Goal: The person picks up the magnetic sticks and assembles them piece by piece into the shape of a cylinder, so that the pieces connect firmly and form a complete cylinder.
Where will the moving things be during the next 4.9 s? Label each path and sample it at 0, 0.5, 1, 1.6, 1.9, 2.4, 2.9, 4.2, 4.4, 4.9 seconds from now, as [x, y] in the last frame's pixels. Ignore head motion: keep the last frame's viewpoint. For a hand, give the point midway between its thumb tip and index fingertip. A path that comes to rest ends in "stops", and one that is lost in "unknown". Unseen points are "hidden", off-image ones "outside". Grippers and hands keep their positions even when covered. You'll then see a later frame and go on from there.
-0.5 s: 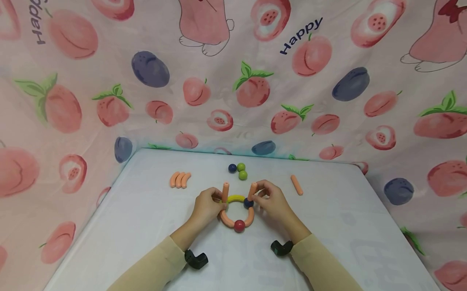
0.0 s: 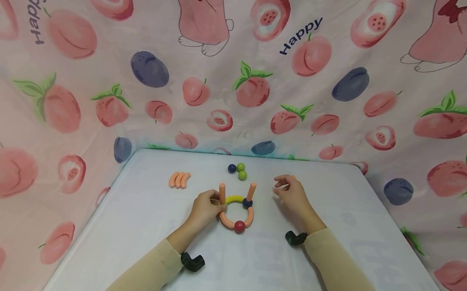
magnetic ring base assembly: [236, 213] [237, 215] [238, 216] [238, 216] [238, 216] [239, 217] [239, 217] [243, 218] stops
straight peach magnetic stick: [294, 178] [295, 183] [292, 186] [276, 197] [262, 208] [249, 219] [250, 219] [258, 216] stops
left hand: [226, 202] [223, 207] [225, 210] [225, 209] [226, 209] [227, 209] [227, 210] [229, 217] [229, 218] [222, 184]
right hand: [276, 184] [296, 178] [295, 185] [277, 195] [263, 208] [250, 219] [250, 220] [249, 194] stops

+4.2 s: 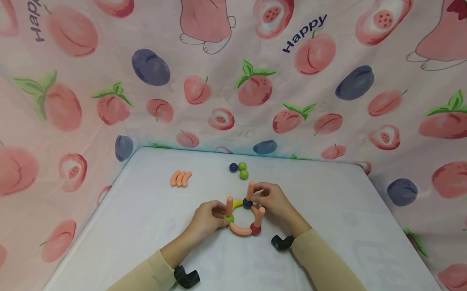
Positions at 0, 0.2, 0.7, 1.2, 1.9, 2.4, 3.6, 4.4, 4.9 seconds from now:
straight peach magnetic stick: [250, 191] [250, 190] [251, 192] [250, 192] [250, 192] [250, 192] [251, 193] [255, 194] [260, 196]
blue magnetic ball: [233, 167] [233, 167] [233, 167] [233, 167] [234, 170] [239, 171] [255, 180] [258, 182] [264, 185]
left hand: [230, 216] [230, 217] [223, 184] [233, 166] [237, 167] [241, 169] [254, 177] [246, 173] [248, 180]
right hand: [251, 194] [251, 196] [251, 197] [251, 197] [251, 197] [250, 197] [249, 197] [253, 199] [258, 201]

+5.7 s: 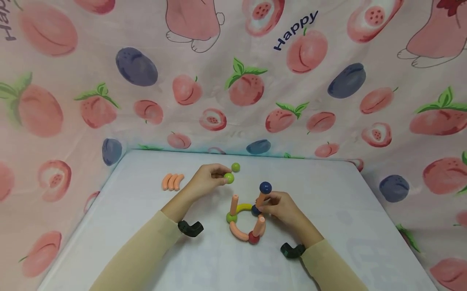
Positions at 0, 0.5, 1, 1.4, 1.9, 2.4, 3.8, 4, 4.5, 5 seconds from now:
straight peach magnetic stick: [261, 199] [262, 200] [263, 200] [263, 201] [262, 201] [260, 198] [242, 192] stops
straight peach magnetic stick: [259, 226] [258, 226] [259, 227] [258, 227] [259, 227] [259, 225] [256, 213] stops
blue magnetic ball: [266, 188] [266, 188] [268, 189] [267, 190] [267, 189] [264, 187] [246, 180] stops
green magnetic ball: [229, 178] [236, 187] [237, 192] [237, 194] [236, 193] [236, 195] [228, 200] stops
left hand: [232, 176] [238, 184] [240, 190] [241, 192] [241, 192] [240, 195] [233, 201] [232, 201] [223, 194] [191, 173]
right hand: [258, 204] [259, 205] [260, 206] [259, 206] [259, 205] [256, 204] [240, 197] stops

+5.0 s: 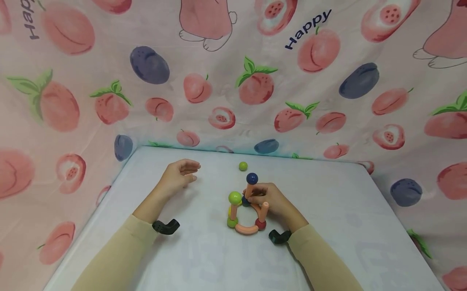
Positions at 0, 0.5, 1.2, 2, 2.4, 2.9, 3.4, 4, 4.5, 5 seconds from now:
curved peach magnetic stick: [186, 179] [187, 178] [194, 187] [229, 179] [236, 178] [238, 180] [238, 181] [235, 182] [235, 187] [233, 188]
left hand: [200, 171] [193, 171] [200, 182] [238, 174] [243, 175] [244, 176] [244, 177] [242, 179] [241, 183] [239, 185]
right hand: [246, 197] [247, 196] [247, 196] [246, 195] [246, 195] [246, 195] [246, 196] [250, 191] [254, 173] [242, 168]

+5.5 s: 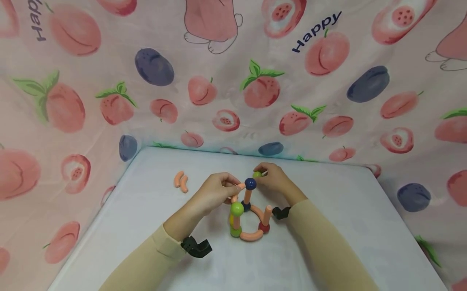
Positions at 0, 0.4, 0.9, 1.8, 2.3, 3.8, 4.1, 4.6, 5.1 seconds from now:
magnetic ring base assembly: [250, 223] [250, 223] [250, 223] [248, 224] [246, 224] [238, 224] stops
straight peach magnetic stick: [247, 196] [247, 196] [247, 196] [248, 196] [242, 196] [221, 206] [222, 207] hidden hidden
straight peach magnetic stick: [267, 216] [267, 216] [267, 216] [267, 216] [266, 214] [252, 200] stops
blue magnetic ball: [250, 184] [250, 184] [250, 184] [251, 183] [244, 184] [222, 194] stops
green magnetic ball: [236, 209] [236, 209] [236, 209] [236, 208] [236, 211] [241, 220] stops
green magnetic ball: [257, 175] [269, 178] [272, 200] [270, 205] [270, 202] [255, 190] stops
curved peach magnetic stick: [237, 190] [237, 190] [235, 191] [235, 190] [232, 193] [224, 211] stops
left hand: [243, 186] [243, 186] [238, 183] [250, 197] [245, 201] [228, 210] [229, 211] [222, 210] [190, 179]
right hand: [255, 175] [269, 177] [272, 198] [270, 203] [270, 199] [257, 185] stops

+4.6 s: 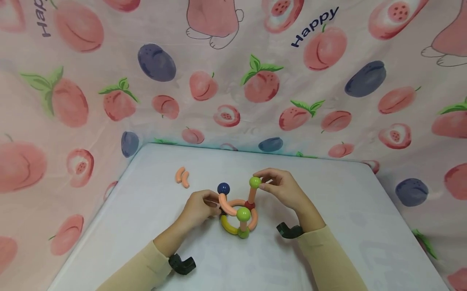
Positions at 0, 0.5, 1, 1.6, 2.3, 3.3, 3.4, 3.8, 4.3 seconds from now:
curved peach magnetic stick: [185, 179] [187, 179] [189, 179] [200, 180] [224, 168] [237, 176] stops
left hand: [222, 204] [192, 174] [191, 173] [200, 179] [226, 164] [239, 174] stops

